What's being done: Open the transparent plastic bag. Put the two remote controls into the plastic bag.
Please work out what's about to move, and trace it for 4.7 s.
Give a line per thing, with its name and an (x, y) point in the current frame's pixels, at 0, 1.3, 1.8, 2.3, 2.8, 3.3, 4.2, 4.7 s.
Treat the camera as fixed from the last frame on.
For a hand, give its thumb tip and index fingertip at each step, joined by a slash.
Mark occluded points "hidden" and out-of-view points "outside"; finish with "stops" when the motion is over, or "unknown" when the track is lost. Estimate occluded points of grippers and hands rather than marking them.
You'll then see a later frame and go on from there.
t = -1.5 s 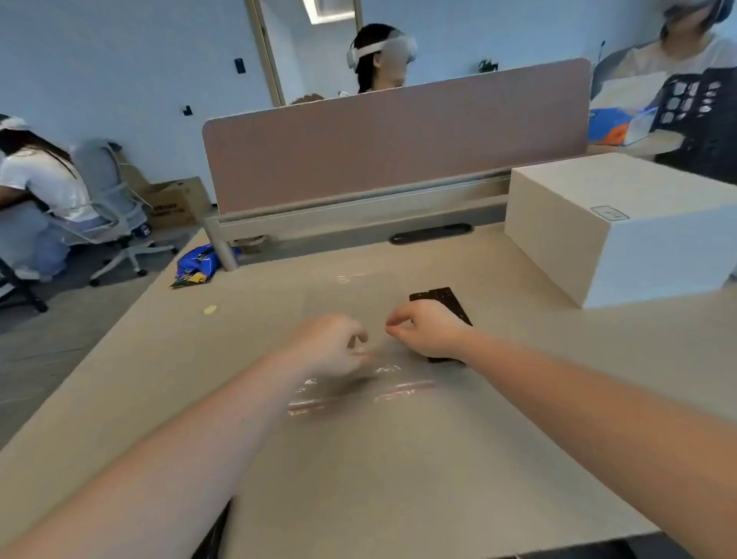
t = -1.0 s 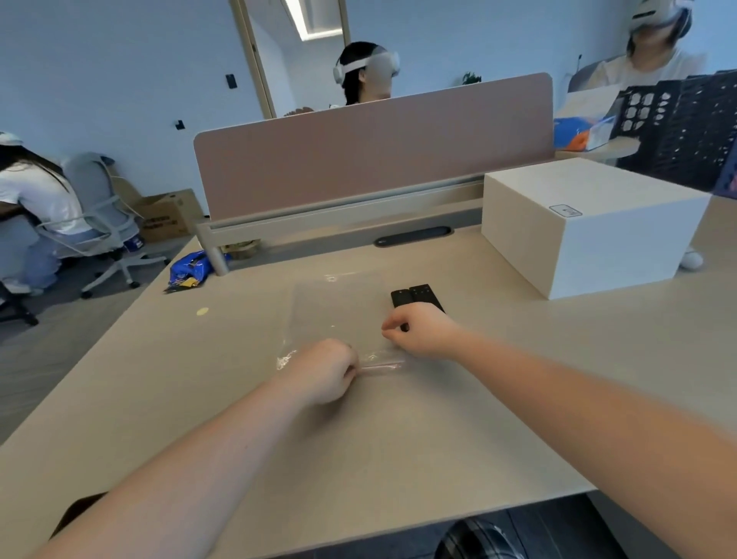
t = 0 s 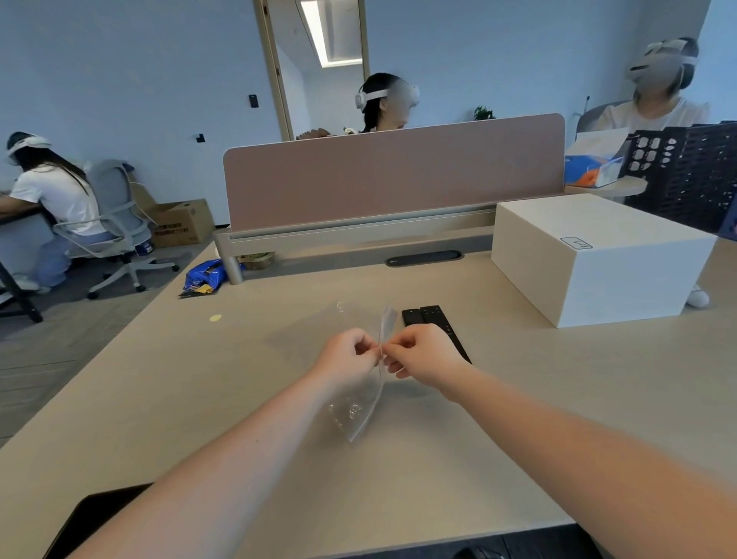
transparent plastic zip bag: (346, 357) (361, 339) (363, 331) (356, 340) (340, 335) (323, 316) (365, 323) (368, 328)
black remote control: (413, 320) (413, 320) (413, 320) (411, 335) (387, 283) (375, 332) (346, 323) (342, 325)
left hand: (377, 352)/(377, 358) (347, 331)/(353, 330) (342, 333)/(344, 327) (340, 364)/(351, 316) (333, 356)/(335, 305) (314, 342)/(313, 289) (357, 363)/(372, 318) (354, 369)/(370, 323)
right hand: (388, 346)/(383, 357) (427, 349)/(423, 357) (425, 327)/(431, 347) (426, 352)/(429, 352) (417, 309)/(421, 287) (407, 347)/(401, 337) (369, 350)/(364, 341) (368, 353)/(362, 354)

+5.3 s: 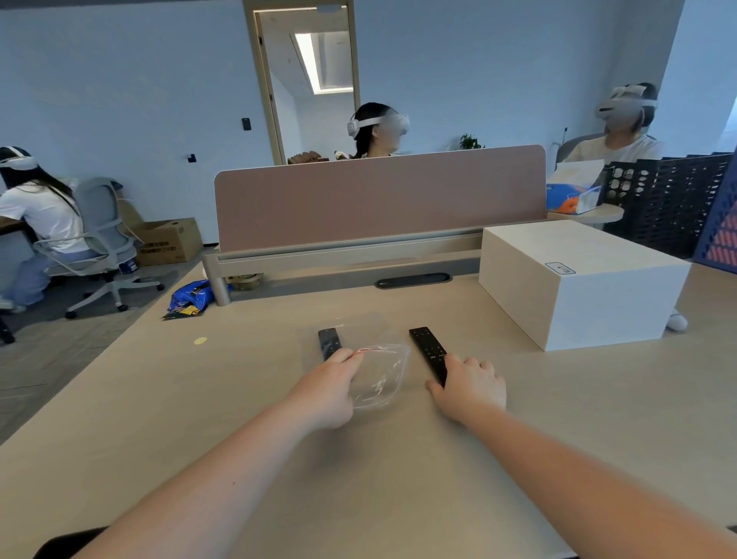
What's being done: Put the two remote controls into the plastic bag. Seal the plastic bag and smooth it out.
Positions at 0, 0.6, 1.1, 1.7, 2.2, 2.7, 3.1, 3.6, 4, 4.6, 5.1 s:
transparent plastic zip bag: (362, 362) (358, 365) (348, 352) (355, 355) (351, 358) (353, 355) (352, 360) (354, 358) (351, 360) (350, 354) (348, 353)
black remote control: (436, 358) (393, 301) (390, 382) (364, 365) (363, 362) (353, 344) stops
left hand: (342, 390)/(364, 347) (354, 395)/(362, 348) (338, 376)/(345, 334) (341, 385)/(363, 342) (339, 391)/(364, 348) (336, 391)/(360, 348) (345, 395)/(370, 362) (326, 399)/(343, 386) (333, 378)/(333, 379) (331, 375)/(330, 378) (326, 377)/(324, 383)
right hand: (433, 374)/(449, 364) (411, 321)/(413, 300) (414, 387)/(405, 381) (363, 384)/(379, 374) (380, 391)/(383, 383) (379, 393)/(369, 385) (383, 371)/(379, 371) (419, 361)/(414, 362) (375, 393)/(360, 358) (343, 380)/(341, 383) (335, 379)/(336, 386)

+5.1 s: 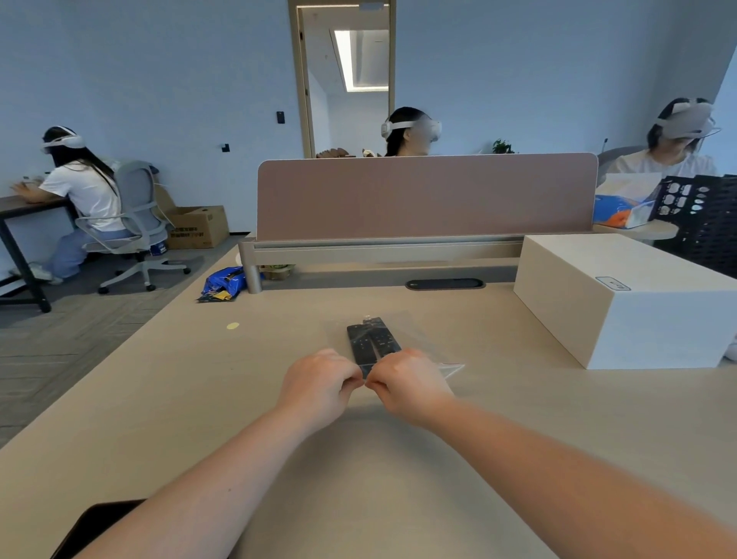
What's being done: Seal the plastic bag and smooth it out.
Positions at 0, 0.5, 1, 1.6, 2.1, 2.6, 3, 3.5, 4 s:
transparent plastic zip bag: (386, 352) (387, 352) (397, 353) (398, 360) (395, 375) (394, 376) (402, 369) (471, 333) (487, 327)
black remote control: (362, 349) (362, 349) (362, 349) (362, 349) (362, 349) (362, 349) (384, 339) (458, 305) (478, 300)
black remote control: (385, 342) (385, 342) (385, 342) (385, 342) (385, 342) (385, 342) (404, 337) (475, 307) (497, 304)
left hand: (363, 374)/(360, 380) (355, 378)/(354, 386) (363, 374)/(359, 384) (360, 390)/(357, 397) (344, 374)/(329, 393) (346, 361)/(330, 348) (355, 349)/(358, 350) (431, 312)/(431, 310) (451, 307)/(447, 305)
right hand: (370, 377)/(370, 384) (417, 406)/(408, 403) (491, 412)/(468, 401) (495, 386)/(472, 375) (500, 373)/(472, 355) (422, 342)/(442, 340) (443, 338)/(445, 338) (515, 312)/(511, 306) (534, 312)/(528, 304)

